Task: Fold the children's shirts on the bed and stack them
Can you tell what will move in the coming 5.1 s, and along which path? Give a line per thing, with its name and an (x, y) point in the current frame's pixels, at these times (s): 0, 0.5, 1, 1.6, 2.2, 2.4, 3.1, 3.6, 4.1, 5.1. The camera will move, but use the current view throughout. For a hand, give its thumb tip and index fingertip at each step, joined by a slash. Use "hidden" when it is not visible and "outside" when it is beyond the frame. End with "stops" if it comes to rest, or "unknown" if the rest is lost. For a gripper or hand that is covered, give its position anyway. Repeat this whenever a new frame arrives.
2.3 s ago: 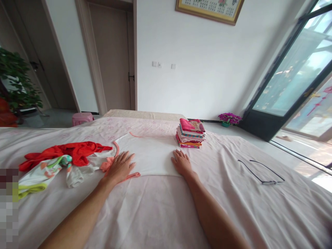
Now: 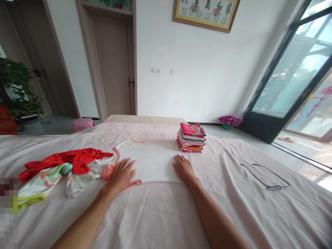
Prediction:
white child's shirt with coral trim and colorful letters: (153, 161) (153, 161) (153, 161) (153, 161) (153, 161) (153, 161) (153, 161) (147, 164) (146, 163) (148, 161)
plain grayish-white garment: (84, 179) (84, 179) (84, 179) (61, 187) (71, 179) stops
left hand: (134, 170)/(135, 162) (134, 170)/(135, 162) (132, 166)/(133, 159) (97, 161)/(95, 160) (141, 172)/(142, 162) (143, 177)/(143, 165) (142, 178)/(143, 167) (97, 193)/(111, 190) (114, 178)/(116, 179) (115, 178)/(124, 175)
right hand: (175, 164)/(175, 157) (175, 164)/(175, 157) (165, 166)/(165, 157) (163, 170)/(163, 161) (162, 170)/(162, 161) (160, 170)/(162, 160) (168, 167)/(171, 158) stops

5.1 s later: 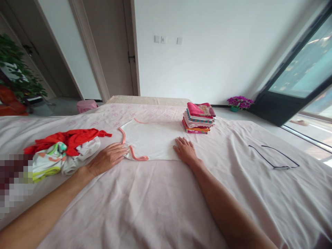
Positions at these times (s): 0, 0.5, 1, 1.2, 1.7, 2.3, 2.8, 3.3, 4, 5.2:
left hand: (122, 156)/(130, 153) (124, 152)/(130, 150) (123, 150)/(128, 147) (122, 150)/(126, 147) (125, 142)/(125, 143) (125, 141)/(122, 143) (136, 145)/(140, 142) (138, 150)/(143, 141) (141, 149)/(143, 140) (132, 126)/(131, 127)
right hand: (175, 147)/(176, 140) (175, 147)/(171, 146) (179, 160)/(172, 155) (188, 156)/(180, 155) (183, 137)/(182, 138) (180, 135)/(181, 136) (183, 137)/(184, 134) (159, 151)/(158, 140) (170, 145)/(168, 136) (172, 143)/(172, 135)

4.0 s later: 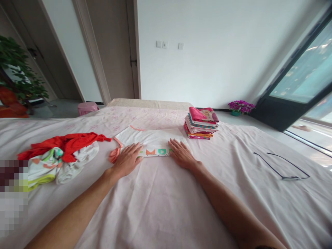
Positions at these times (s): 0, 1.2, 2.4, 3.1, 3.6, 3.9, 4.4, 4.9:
left hand: (141, 156)/(144, 146) (132, 131)/(131, 131) (135, 135)/(138, 134) (135, 134)/(134, 132) (139, 132)/(138, 131) (133, 135)/(134, 134) (127, 139)/(128, 139) (125, 142)/(126, 143)
right hand: (171, 152)/(170, 142) (174, 149)/(174, 141) (173, 149)/(174, 141) (174, 130)/(171, 127) (174, 129)/(173, 129) (178, 132)/(175, 131) (182, 136)/(179, 135) (185, 141)/(181, 141)

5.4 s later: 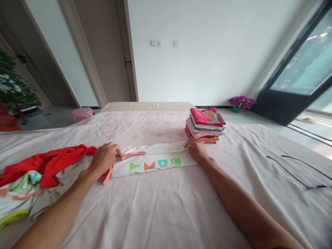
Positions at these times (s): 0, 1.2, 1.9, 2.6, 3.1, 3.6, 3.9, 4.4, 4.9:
white child's shirt with coral trim and colorful letters: (153, 158) (153, 157) (153, 157) (157, 157) (156, 158) (154, 159) (147, 159) (141, 162) (145, 161)
left hand: (113, 154)/(120, 155) (139, 149)/(142, 143) (140, 152)/(141, 145) (139, 155)/(137, 147) (138, 155)/(136, 147) (138, 155)/(137, 147) (140, 156)/(143, 153) (135, 155)/(141, 151) (143, 153)/(147, 145)
right hand: (191, 148)/(185, 149) (170, 150)/(172, 144) (163, 152)/(168, 142) (188, 147)/(186, 147) unknown

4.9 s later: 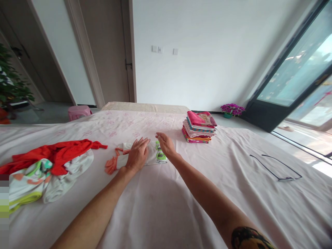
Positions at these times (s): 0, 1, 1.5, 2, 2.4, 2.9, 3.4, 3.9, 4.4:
white child's shirt with coral trim and colorful letters: (147, 155) (145, 153) (160, 152) (150, 154) (147, 154) stops
left hand: (146, 147)/(150, 140) (152, 155)/(149, 145) (163, 156)/(164, 153) (140, 136)/(151, 143) (143, 144)/(148, 145) (142, 147)/(145, 146) unknown
right hand: (159, 137)/(156, 133) (157, 148)/(157, 147) (173, 144)/(172, 140) (146, 142)/(148, 134) (152, 145)/(151, 135) (157, 164)/(152, 148) (157, 167)/(150, 152) (148, 154)/(148, 145) (161, 154)/(160, 148)

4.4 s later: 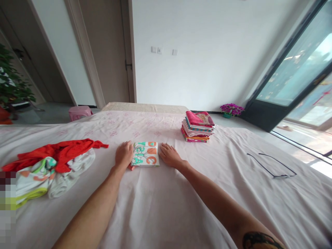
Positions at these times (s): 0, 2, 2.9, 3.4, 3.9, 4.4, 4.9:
white child's shirt with coral trim and colorful letters: (145, 154) (146, 153) (184, 125) (199, 113) (199, 115) (199, 116) (202, 116)
left hand: (132, 145)/(133, 141) (145, 138)/(143, 140) (143, 144)/(141, 142) (146, 144)/(143, 143) stops
right hand: (160, 153)/(159, 147) (152, 145)/(151, 141) unknown

